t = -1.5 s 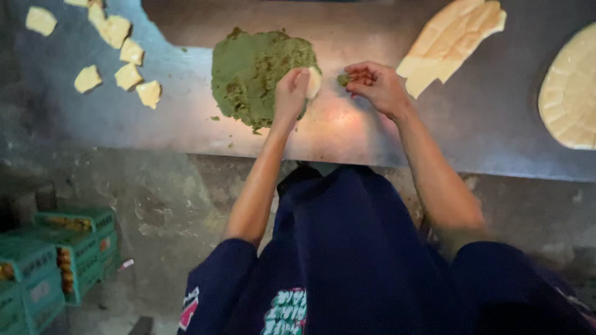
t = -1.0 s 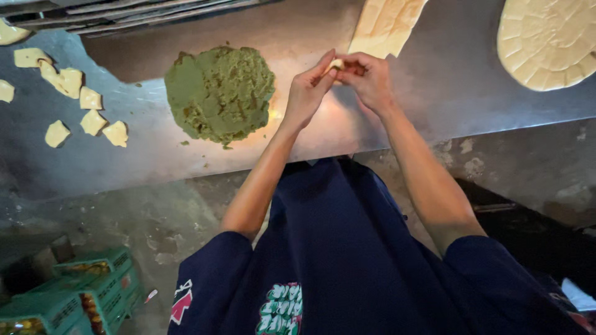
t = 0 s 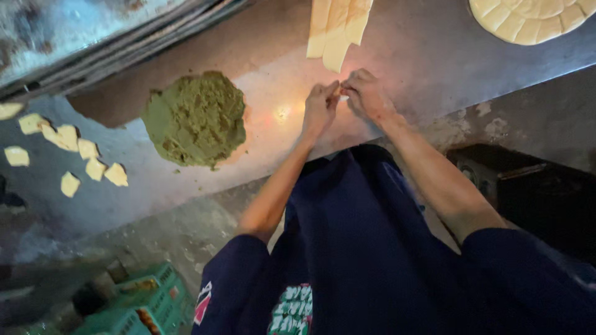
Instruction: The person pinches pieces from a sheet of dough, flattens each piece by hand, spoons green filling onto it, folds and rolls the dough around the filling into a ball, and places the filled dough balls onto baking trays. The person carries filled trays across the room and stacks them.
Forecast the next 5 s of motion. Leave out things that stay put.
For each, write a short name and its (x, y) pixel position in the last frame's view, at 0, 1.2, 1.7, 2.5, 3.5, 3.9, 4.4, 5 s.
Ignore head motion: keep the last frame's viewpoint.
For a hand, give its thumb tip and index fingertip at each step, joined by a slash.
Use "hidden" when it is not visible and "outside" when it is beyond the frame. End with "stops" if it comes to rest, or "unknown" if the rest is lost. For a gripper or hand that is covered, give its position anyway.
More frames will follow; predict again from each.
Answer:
scored dough sheet: (337, 26) (332, 22) (321, 34) (322, 27) (302, 30) (315, 1) (302, 34) (302, 34)
small dough piece: (343, 94) (377, 79) (376, 77) (377, 77) hidden hidden hidden hidden
small dough piece: hidden hidden hidden hidden hidden hidden (241, 147) (193, 138)
left hand: (338, 89)/(340, 77) (307, 50)/(301, 55) (281, 99)/(281, 85) (292, 87)/(294, 80) (299, 66)/(304, 65) (293, 60)/(296, 71) (228, 144)/(235, 138) (160, 118)/(184, 138)
right hand: (345, 89)/(341, 83) (384, 85)/(376, 79) (379, 76)/(373, 69) (380, 72)/(376, 67) outside (290, 63)/(274, 52) (220, 110)/(206, 100) (212, 111)/(199, 104)

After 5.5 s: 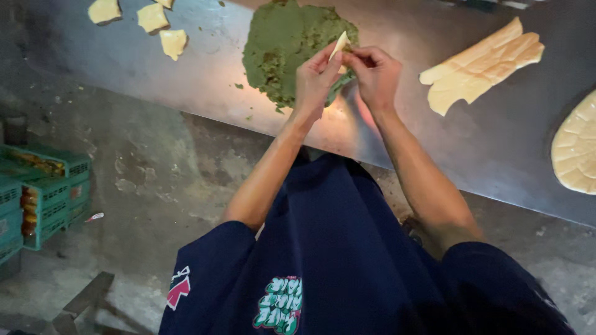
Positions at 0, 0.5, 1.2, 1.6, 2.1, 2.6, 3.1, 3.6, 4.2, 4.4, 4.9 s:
scored dough sheet: (481, 67) (481, 67) (481, 67) (481, 67) (490, 84) (495, 78) (478, 78) (481, 80) (475, 73) (472, 77) (449, 84)
small dough piece: (340, 48) (412, 89) (410, 129) (405, 130) (463, 150) (464, 146) (468, 149) (461, 148) stops
left hand: (338, 54)/(341, 41) (403, 96)/(409, 73) (408, 124)/(414, 113) (395, 130)/(411, 105) (435, 76)/(431, 53) (450, 64)/(449, 40) (416, 74)/(419, 56) (415, 70)/(419, 53) (449, 103)/(456, 91) (422, 127)/(427, 123) (378, 139)/(385, 140)
right hand: (350, 58)/(356, 49) (412, 98)/(417, 86) (414, 124)/(419, 118) (407, 133)/(411, 121) (459, 159)/(459, 147) (463, 147)/(465, 142) (470, 154)/(466, 138) (463, 153)/(462, 143) (463, 156)/(460, 149) (458, 153)/(457, 147) (468, 155)/(463, 142)

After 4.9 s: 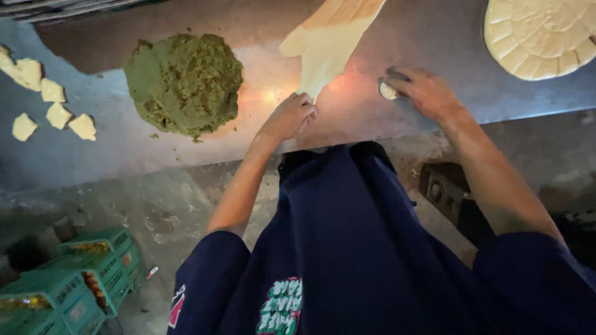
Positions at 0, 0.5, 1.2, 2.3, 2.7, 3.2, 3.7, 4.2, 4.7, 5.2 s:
scored dough sheet: (331, 39) (328, 42) (326, 38) (331, 27) (331, 27) (331, 27) (331, 27) (343, 20) (336, 26) (336, 26)
small dough piece: (388, 89) (392, 81) (387, 80) (343, 74) (274, 77) hidden hidden hidden hidden hidden
small dough piece: hidden hidden hidden hidden hidden hidden hidden (432, 10) (372, 67) (220, 136)
left hand: (307, 119)/(311, 117) (290, 108)/(291, 94) (312, 100)/(288, 75) (342, 78)/(344, 58) (276, 83)/(253, 55) (203, 132)/(204, 116) (273, 104)/(278, 96) (327, 94)/(333, 89) (339, 63)/(361, 64) (211, 132)/(216, 120)
right hand: (403, 93)/(391, 82) (402, 79)/(399, 73) (379, 45)/(384, 25) (359, 72)/(358, 65) (276, 79)/(263, 51) unknown

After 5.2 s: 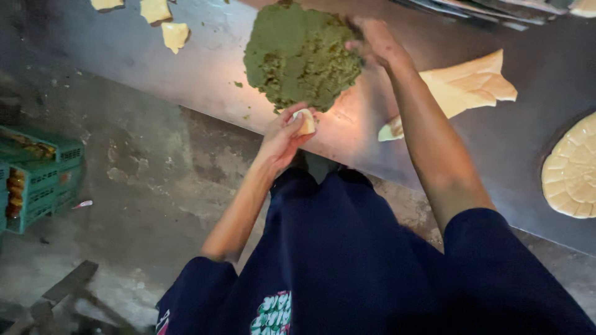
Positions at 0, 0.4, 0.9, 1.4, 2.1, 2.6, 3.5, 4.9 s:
small dough piece: (304, 122) (294, 98) (291, 86) (310, 83) (440, 122) (446, 151) (449, 147) (469, 155)
pinch of green filling: hidden hidden (365, 59) (363, 73) (438, 122) hidden hidden hidden
left hand: (302, 115)/(307, 106) (289, 91)/(298, 87) (280, 46)/(289, 77) (298, 69)/(308, 75) (438, 120)/(450, 105) (442, 149)/(457, 134) (418, 157)/(435, 134) (373, 131)/(377, 122)
right hand: (346, 43)/(345, 22) (356, 57)/(361, 43) (357, 62)/(360, 52) (362, 73)/(362, 61) (442, 134)/(453, 118) (447, 146)/(450, 139) (453, 153)/(455, 146) (471, 156)/(472, 140)

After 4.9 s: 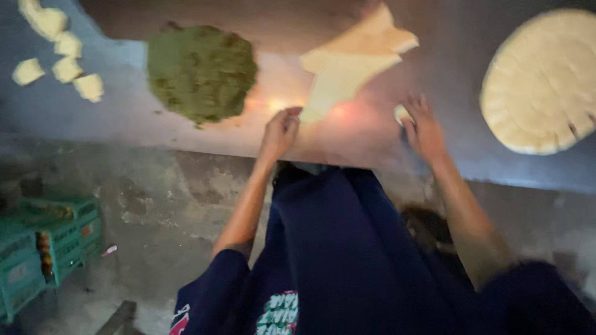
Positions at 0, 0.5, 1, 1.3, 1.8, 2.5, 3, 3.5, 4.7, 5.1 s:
small dough piece: hidden hidden hidden hidden hidden (400, 64) (259, 123) (206, 126) (211, 93) (198, 70)
left hand: (297, 119)/(299, 109) (215, 126)/(217, 118) (190, 139)/(194, 130) (254, 123)/(261, 115) (338, 112)/(344, 99) (408, 58)/(399, 52) (248, 108)/(253, 98) (191, 119)/(202, 110) (205, 89)/(210, 77) (197, 67)/(203, 56)
right hand: (403, 116)/(401, 99) outside unknown

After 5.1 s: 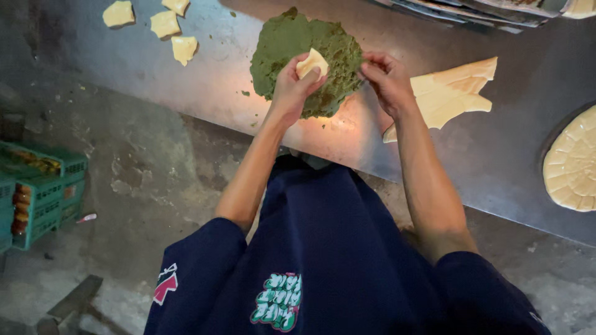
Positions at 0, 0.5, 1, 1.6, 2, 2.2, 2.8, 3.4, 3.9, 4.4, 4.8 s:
small dough piece: (312, 65) (300, 80) (293, 100) (345, 71) (419, 88) (449, 109) (455, 147) (451, 147) (453, 144) (456, 142) (466, 138)
pinch of green filling: hidden hidden (392, 53) (380, 71) (418, 86) hidden hidden hidden hidden hidden hidden
left hand: (318, 62)/(318, 52) (295, 62)/(302, 62) (286, 59)/(290, 90) (344, 56)/(349, 52) (414, 89)/(418, 70) (446, 111)/(455, 95) (450, 147)/(459, 134) (447, 145)/(462, 133) (453, 142)/(461, 132) (441, 146)/(449, 113) (370, 139)/(372, 130)
right hand: (360, 63)/(362, 51) (362, 49)/(368, 33) (385, 46)/(389, 38) (382, 71)/(388, 58) (420, 93)/(434, 75) (446, 112)/(452, 100) (459, 142)/(468, 127) (456, 146)/(457, 141) (456, 140)/(460, 133) (460, 138)/(462, 132) (470, 143)/(466, 132)

